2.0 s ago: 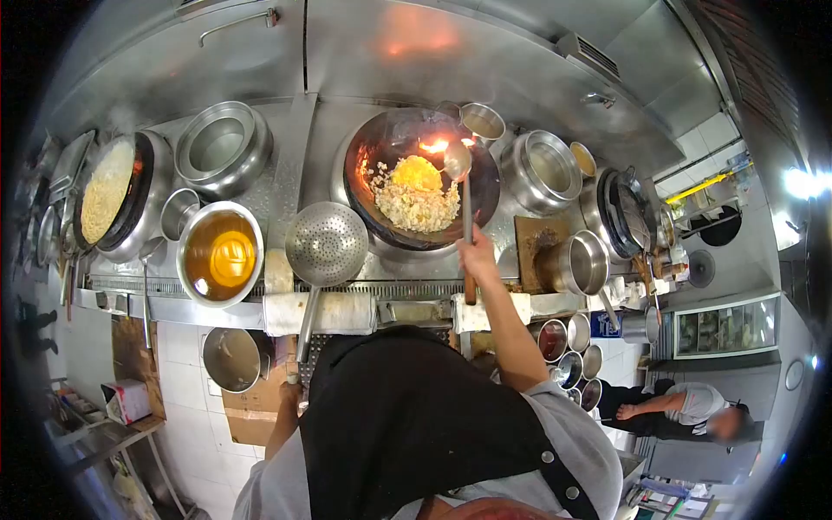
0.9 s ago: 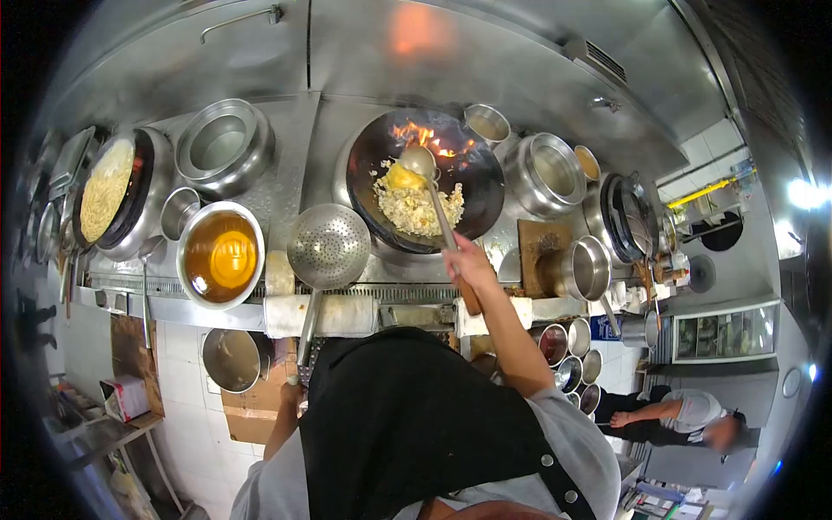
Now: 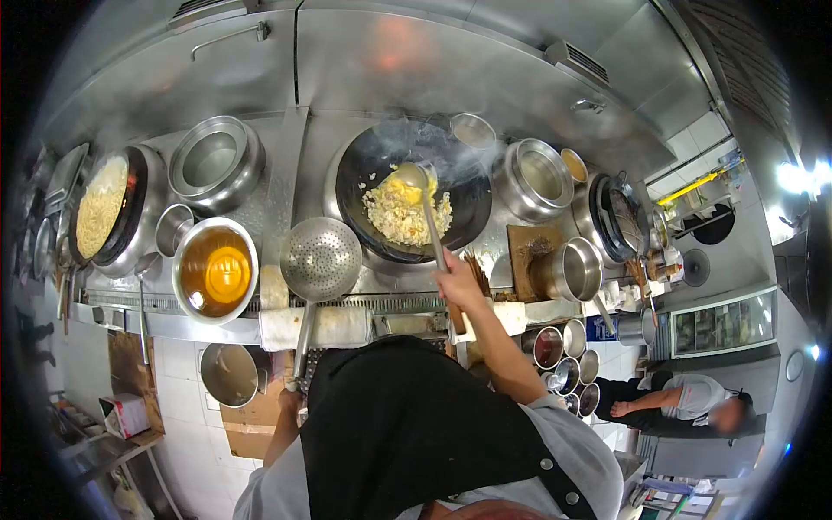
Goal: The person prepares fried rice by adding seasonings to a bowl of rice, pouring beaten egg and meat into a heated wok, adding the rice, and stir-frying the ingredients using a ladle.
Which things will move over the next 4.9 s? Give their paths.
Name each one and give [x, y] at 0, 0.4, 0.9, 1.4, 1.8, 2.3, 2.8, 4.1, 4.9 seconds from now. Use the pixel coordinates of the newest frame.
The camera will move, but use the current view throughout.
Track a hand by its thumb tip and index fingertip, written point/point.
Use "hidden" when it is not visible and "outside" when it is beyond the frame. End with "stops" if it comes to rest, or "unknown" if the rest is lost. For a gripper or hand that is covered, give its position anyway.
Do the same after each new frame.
long steel ladle with wooden handle: [432, 226] [439, 225] [460, 220] [436, 213] [451, 225] [424, 226] [459, 221] [455, 208] [464, 218]
right hand: [438, 266]/[445, 241] [452, 272]/[457, 243] [452, 254]/[465, 234] [438, 245]/[446, 223] [444, 259]/[451, 238] [436, 270]/[443, 240] [454, 262]/[466, 243] [447, 243]/[459, 221] [453, 256]/[468, 234]

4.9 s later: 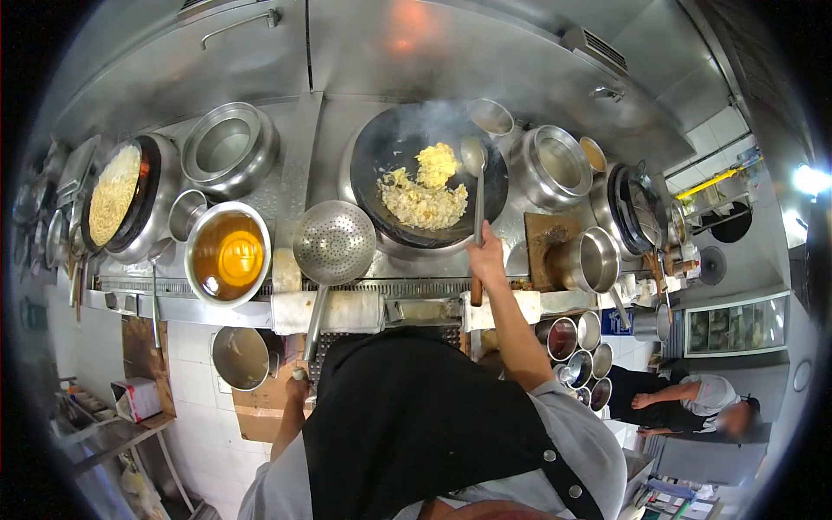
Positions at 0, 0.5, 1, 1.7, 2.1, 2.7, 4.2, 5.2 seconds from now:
long steel ladle with wooden handle: [480, 203] [458, 196] [473, 188] [478, 197] [488, 191] [480, 182] hidden [521, 310]
black wok with egg and meat: [429, 175] [429, 175] [429, 175] [429, 175] [429, 175] [429, 175] [438, 272] [441, 281]
white cloth: [354, 311] [354, 311] [354, 311] [354, 311] [354, 311] [378, 325] [389, 334] [472, 491]
left hand: [313, 378]/[304, 377] [309, 377]/[303, 379] [315, 378]/[307, 381] [336, 397]/[331, 401] [357, 400]/[347, 397] [399, 322]/[396, 317] [408, 348]/[418, 358] [485, 513]/[486, 506]
right hand: [468, 241]/[483, 219] [458, 231]/[468, 206] [468, 237]/[481, 212] [485, 236]/[492, 210] [500, 227]/[503, 199] [482, 222]/[489, 198] [478, 491]/[476, 485] outside

